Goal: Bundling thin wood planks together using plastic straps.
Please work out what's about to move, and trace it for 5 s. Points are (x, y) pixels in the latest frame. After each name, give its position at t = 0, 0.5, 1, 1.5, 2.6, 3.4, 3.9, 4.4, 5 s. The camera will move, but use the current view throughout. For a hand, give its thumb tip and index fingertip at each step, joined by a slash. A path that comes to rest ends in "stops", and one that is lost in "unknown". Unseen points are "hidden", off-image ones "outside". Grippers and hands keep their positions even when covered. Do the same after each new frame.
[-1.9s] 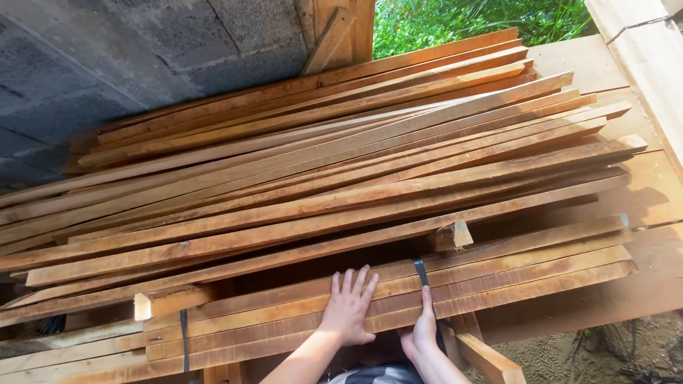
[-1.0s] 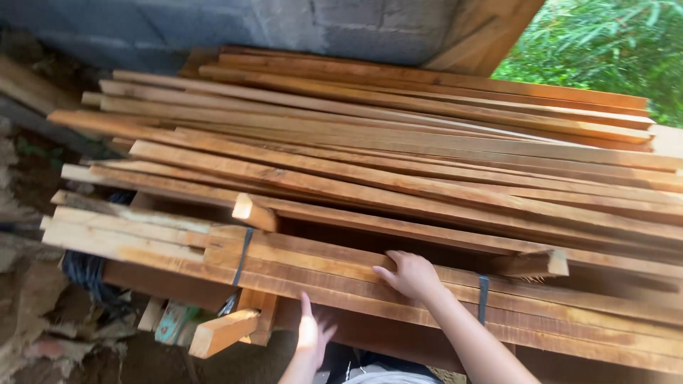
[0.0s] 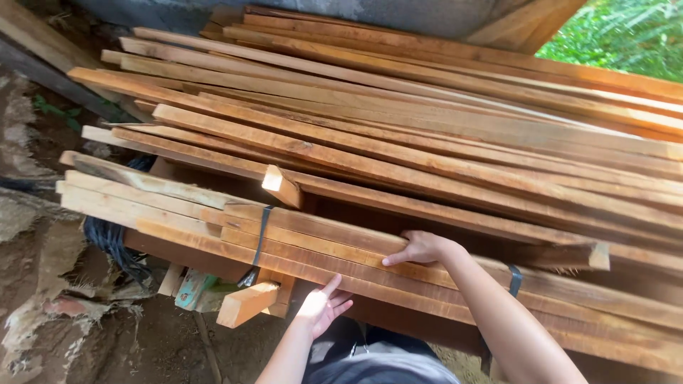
strapped bundle of thin wood planks: (379, 269) (376, 290) (382, 301) (405, 296) (387, 309) (381, 304) (376, 307) (350, 302) (344, 291)
left hand: (337, 277)/(343, 279) (345, 326)/(353, 328) (428, 322)/(439, 305) (528, 296)/(501, 291) (437, 336)/(436, 290) (385, 329)/(390, 286) (336, 326)/(347, 329) (279, 285)/(302, 278) (285, 277)/(304, 272)
right hand: (385, 264)/(406, 240) (378, 318)/(405, 285) (395, 320)/(409, 291) (503, 352)/(489, 336) (467, 356)/(481, 325) (426, 350)/(443, 316) (363, 309)/(372, 291) (288, 283)/(304, 267) (299, 270)/(305, 267)

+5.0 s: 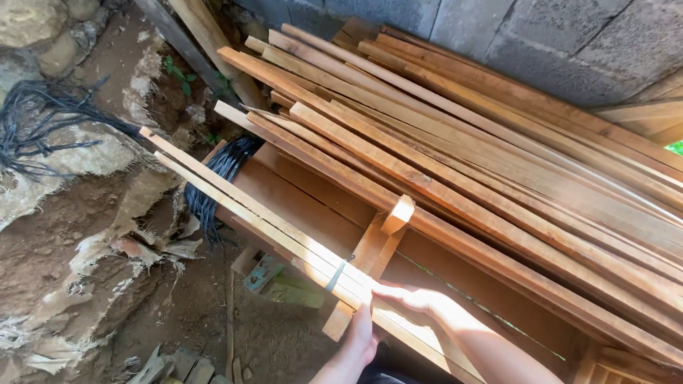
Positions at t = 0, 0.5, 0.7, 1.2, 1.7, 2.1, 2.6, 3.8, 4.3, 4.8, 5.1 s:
strapped bundle of thin wood planks: (416, 331) (411, 336) (411, 334) (458, 333) (479, 332) (505, 342) (491, 341) stops
left hand: (367, 298)/(382, 298) (374, 312)/(388, 314) (383, 315)/(393, 320) (422, 320)/(410, 326) (426, 302)/(422, 307) (482, 361)/(465, 371) (580, 368)/(528, 335) (508, 351)/(502, 311) (508, 346)/(501, 305) (444, 300)/(428, 259) (436, 296)/(426, 256)
right hand: (379, 294)/(375, 290) (434, 317)/(441, 327) (439, 329)/(439, 336) (469, 302)/(484, 321) (483, 307)/(507, 317) (550, 375)/(535, 377) outside outside (524, 357)/(570, 352) (490, 341)/(535, 322) (473, 329)/(509, 305)

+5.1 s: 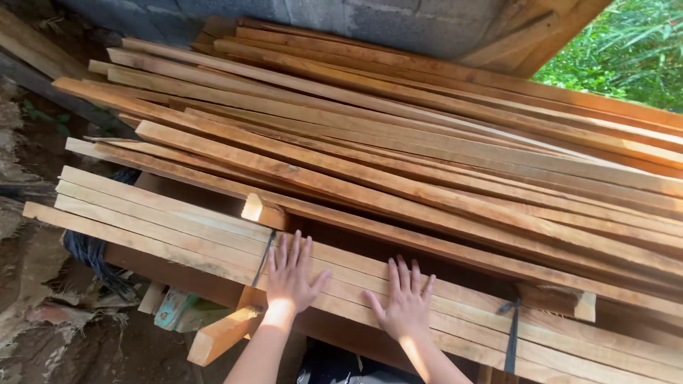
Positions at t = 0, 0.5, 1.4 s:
left hand: (327, 272)/(306, 236) (307, 272)/(304, 259) (305, 292)/(313, 291)
right hand: (366, 292)/(396, 260) (375, 272)/(406, 265) (391, 288)/(418, 282)

